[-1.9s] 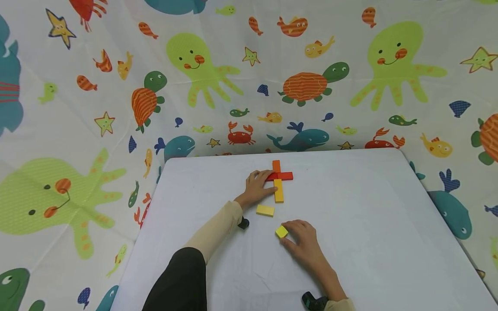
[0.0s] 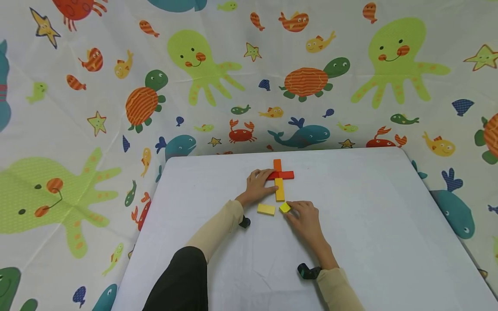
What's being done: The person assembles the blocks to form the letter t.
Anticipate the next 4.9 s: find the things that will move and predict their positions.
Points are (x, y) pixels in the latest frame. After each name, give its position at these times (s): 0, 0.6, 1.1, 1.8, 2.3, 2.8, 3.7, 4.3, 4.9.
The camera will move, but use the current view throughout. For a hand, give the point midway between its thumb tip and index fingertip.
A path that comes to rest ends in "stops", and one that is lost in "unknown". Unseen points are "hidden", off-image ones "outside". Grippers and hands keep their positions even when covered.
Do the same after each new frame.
right hand: (282, 210) (281, 209) (280, 208) (280, 208) (280, 207) (272, 207) (264, 212) (264, 213) (272, 210)

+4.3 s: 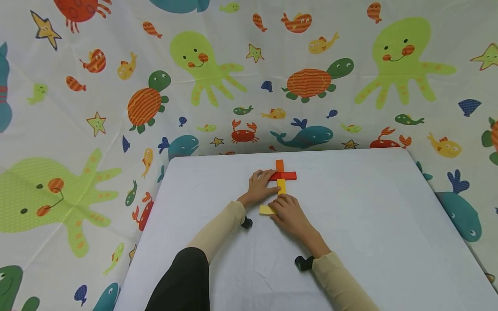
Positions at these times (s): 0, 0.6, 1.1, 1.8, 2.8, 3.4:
pale yellow rectangular block: (268, 210) (275, 208) (289, 205) (301, 205) (301, 210) hidden
right hand: (266, 213) (274, 210) (287, 207) (300, 207) (300, 212) unknown

